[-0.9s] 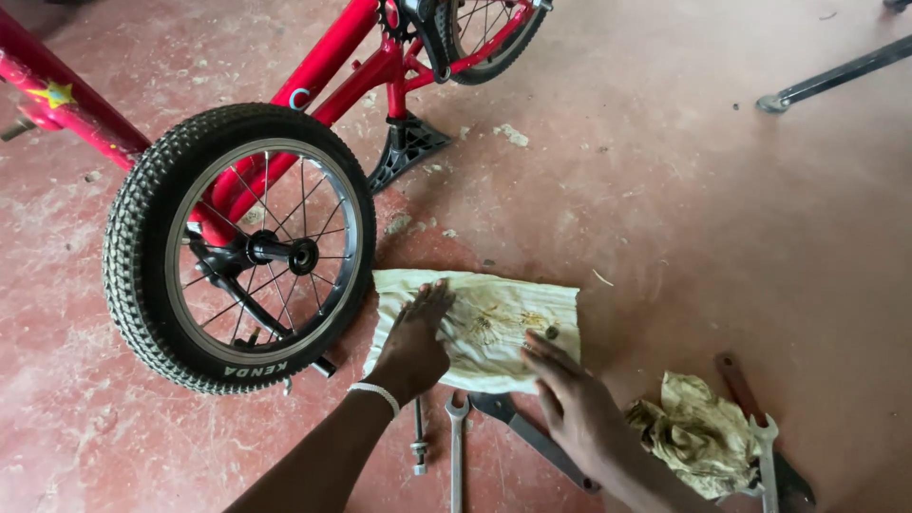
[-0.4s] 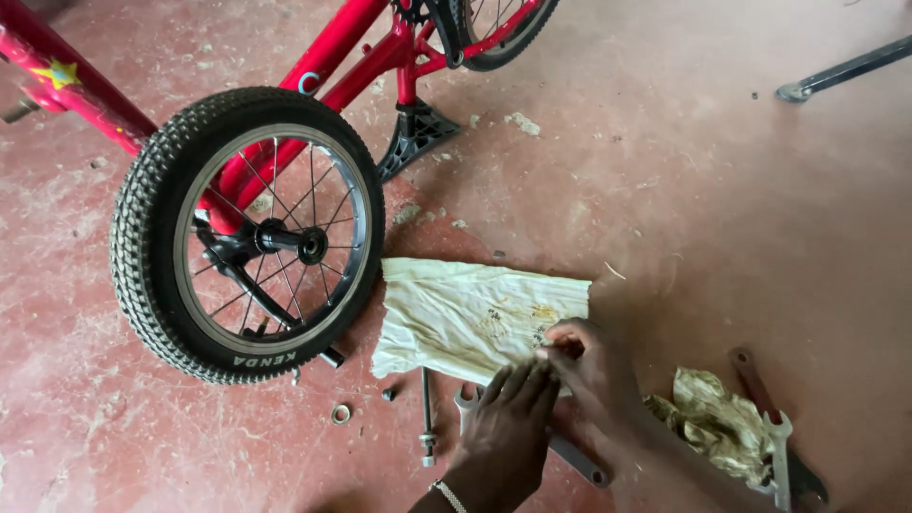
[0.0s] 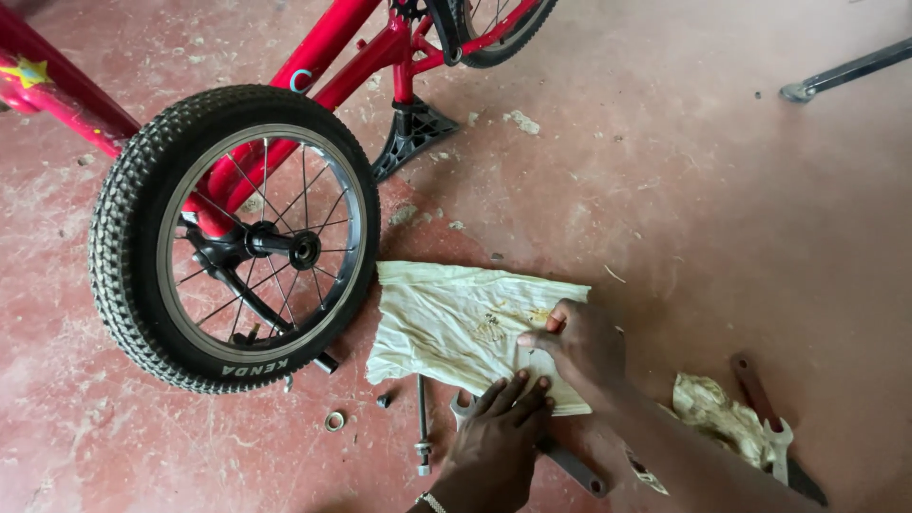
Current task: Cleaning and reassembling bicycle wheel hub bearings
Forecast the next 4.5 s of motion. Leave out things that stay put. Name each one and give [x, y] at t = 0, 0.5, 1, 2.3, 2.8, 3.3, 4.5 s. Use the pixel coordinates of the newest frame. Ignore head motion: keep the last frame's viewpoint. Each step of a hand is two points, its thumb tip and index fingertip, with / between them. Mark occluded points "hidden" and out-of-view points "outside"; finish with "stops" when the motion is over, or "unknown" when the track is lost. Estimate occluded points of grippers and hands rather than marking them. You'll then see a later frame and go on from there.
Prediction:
left hand: [535, 448]/[555, 402] [535, 451]/[556, 402] [533, 424]/[550, 403] [541, 429]/[542, 372] [527, 433]/[555, 389] [521, 419]/[557, 396] [479, 293]/[467, 282]
right hand: [519, 337]/[550, 338] [541, 315]/[567, 320] [582, 310]/[595, 299] [548, 384]/[551, 328] [574, 334]/[559, 324] [565, 323]/[563, 290] [571, 295]/[572, 280]

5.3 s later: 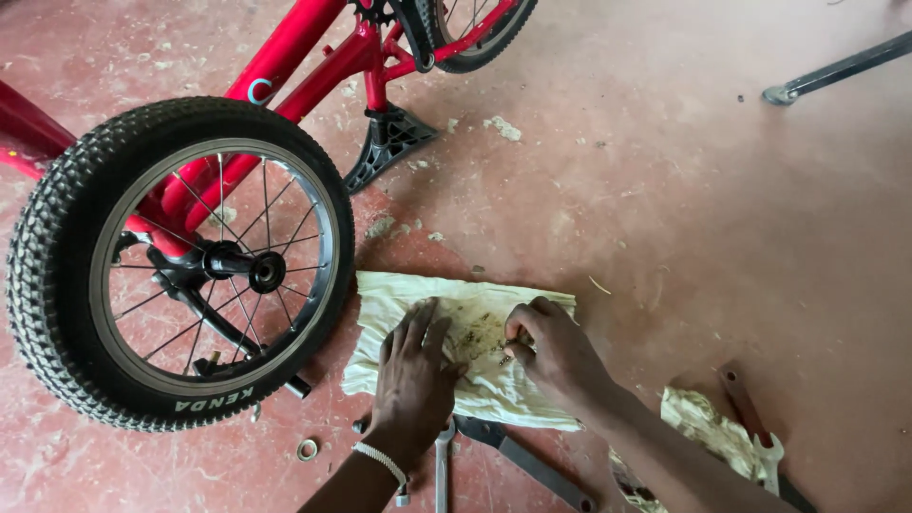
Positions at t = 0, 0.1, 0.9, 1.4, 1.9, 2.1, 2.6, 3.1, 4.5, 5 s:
small bicycle wheel with black Kenda tire: [182, 264] [182, 264] [182, 264] [182, 264] [182, 264] [182, 264] [201, 273] hidden [173, 346] [212, 288]
crumpled dirty yellowish rag: [698, 442] [698, 442] [698, 442] [698, 442] [698, 442] [698, 442] [714, 401] hidden [902, 374] [750, 377]
small dark cone nut: [509, 346] [512, 342] [561, 310] [592, 290] stops
left hand: [462, 368]/[447, 316] [458, 371]/[447, 316] [463, 375]/[450, 291] [460, 376]/[450, 285] [426, 327]/[426, 318] [393, 349]/[397, 334] [135, 290]/[78, 291] unknown
right hand: [509, 347]/[512, 339] [510, 343]/[514, 337] [540, 317]/[518, 289] [489, 394]/[479, 336] [535, 338]/[529, 327] [635, 362]/[656, 389] [763, 360]/[736, 360] unknown

